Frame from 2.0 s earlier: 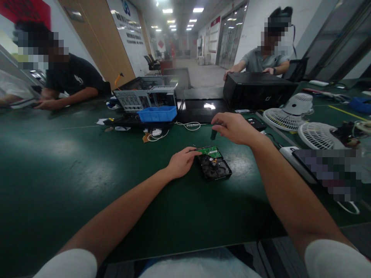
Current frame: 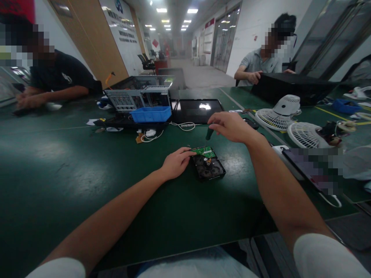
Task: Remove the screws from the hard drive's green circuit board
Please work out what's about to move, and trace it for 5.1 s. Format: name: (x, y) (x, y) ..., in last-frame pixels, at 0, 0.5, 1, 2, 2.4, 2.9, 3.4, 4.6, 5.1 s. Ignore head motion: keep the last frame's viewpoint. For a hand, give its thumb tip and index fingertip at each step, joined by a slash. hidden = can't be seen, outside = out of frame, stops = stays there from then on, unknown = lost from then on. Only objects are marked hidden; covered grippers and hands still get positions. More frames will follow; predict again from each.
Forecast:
left hand: (188, 158)/(196, 153) (188, 158)/(196, 153) (188, 158)/(196, 153) (188, 157)/(195, 153) (188, 158)/(195, 153) (188, 158)/(195, 153) (190, 160)/(195, 153) (197, 168)/(196, 155) (197, 168)/(196, 155)
right hand: (211, 126)/(209, 125) (210, 126)/(211, 126) (211, 126)/(208, 124) (211, 126)/(207, 124) (208, 126)/(210, 125) (210, 130)/(205, 125) (209, 128)/(211, 128) (208, 140)/(205, 138) (204, 137)/(202, 134)

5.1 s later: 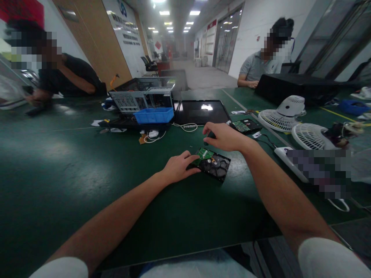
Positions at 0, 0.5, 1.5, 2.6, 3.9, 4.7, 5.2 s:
dark green-handled screwdriver: (210, 137) (209, 138) (208, 139) (207, 139) (204, 135) (201, 138) (202, 139)
right hand: (206, 139)/(204, 135) (206, 141)/(202, 135) (207, 141)/(202, 136) (203, 141)/(198, 134) (196, 140)/(199, 136) (202, 128)/(197, 133) (202, 132)/(199, 136)

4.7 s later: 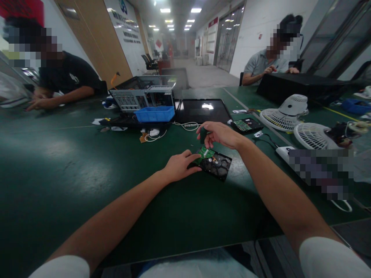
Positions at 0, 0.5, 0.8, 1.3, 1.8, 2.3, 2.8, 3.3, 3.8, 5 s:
right hand: (203, 127)/(199, 132) (203, 131)/(201, 135) (203, 134)/(198, 136) (202, 137)/(201, 139) (199, 135)/(198, 141) (201, 135)/(194, 136) (201, 133)/(199, 136) (202, 139)/(200, 140) (202, 136)/(198, 141) (205, 129)/(203, 132)

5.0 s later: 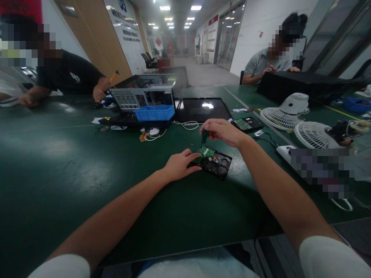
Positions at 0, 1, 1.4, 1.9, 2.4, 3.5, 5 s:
dark green-handled screwdriver: (205, 137) (202, 138) (203, 139) (203, 140) (203, 140) (204, 138) (212, 141)
left hand: (201, 167)/(200, 154) (200, 167)/(200, 155) (200, 167)/(200, 154) (200, 167)/(200, 155) (200, 167)/(200, 155) (199, 168)/(200, 155) (190, 143)/(192, 143)
right hand: (205, 128)/(202, 131) (203, 131)/(198, 130) (203, 133)/(202, 134) (203, 133)/(199, 139) (203, 134)/(199, 137) (204, 129)/(201, 134) (211, 146)/(208, 148)

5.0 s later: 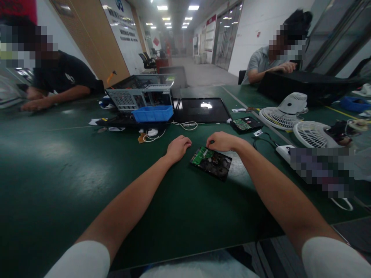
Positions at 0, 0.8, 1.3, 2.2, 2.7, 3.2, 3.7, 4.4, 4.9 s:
dark green-handled screwdriver: (212, 142) (209, 142) (212, 139) (212, 139) (209, 136) (206, 133) (207, 133) (209, 138) (207, 145)
left hand: (190, 144)/(191, 144) (190, 144)/(190, 146) (187, 142)/(188, 143) (187, 145)/(188, 145) (192, 137)/(188, 138) (198, 135)/(193, 137) (198, 133)/(193, 135) (197, 137)/(193, 140) (197, 146)/(197, 146)
right hand: (211, 147)/(208, 149) (209, 147)/(205, 149) (212, 144)/(208, 145) (212, 144)/(207, 145) (206, 141)/(204, 140) (198, 138)/(196, 137) (195, 137)/(196, 138) (206, 142)/(204, 143) (205, 149)/(204, 150)

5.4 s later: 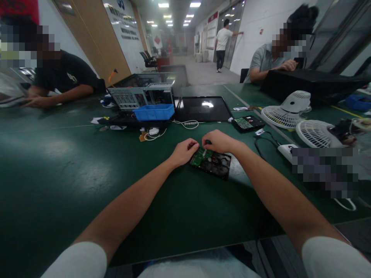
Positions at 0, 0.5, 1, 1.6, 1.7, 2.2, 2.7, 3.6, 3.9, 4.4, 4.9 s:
dark green-handled screwdriver: (208, 143) (208, 143) (211, 135) (216, 129) (214, 131) (212, 132) (212, 132) (209, 133) stops
left hand: (200, 146)/(199, 146) (199, 147)/(200, 146) (200, 148)/(199, 145) (204, 155)/(200, 146) stops
right hand: (206, 146)/(205, 147) (207, 147)/(205, 147) (206, 139)/(207, 138) (213, 110)/(217, 123) (211, 113)/(215, 125) (208, 115)/(212, 127) (209, 114)/(212, 127) (209, 120)/(209, 127) (208, 120)/(208, 128) (207, 121)/(206, 127) (211, 119)/(206, 127)

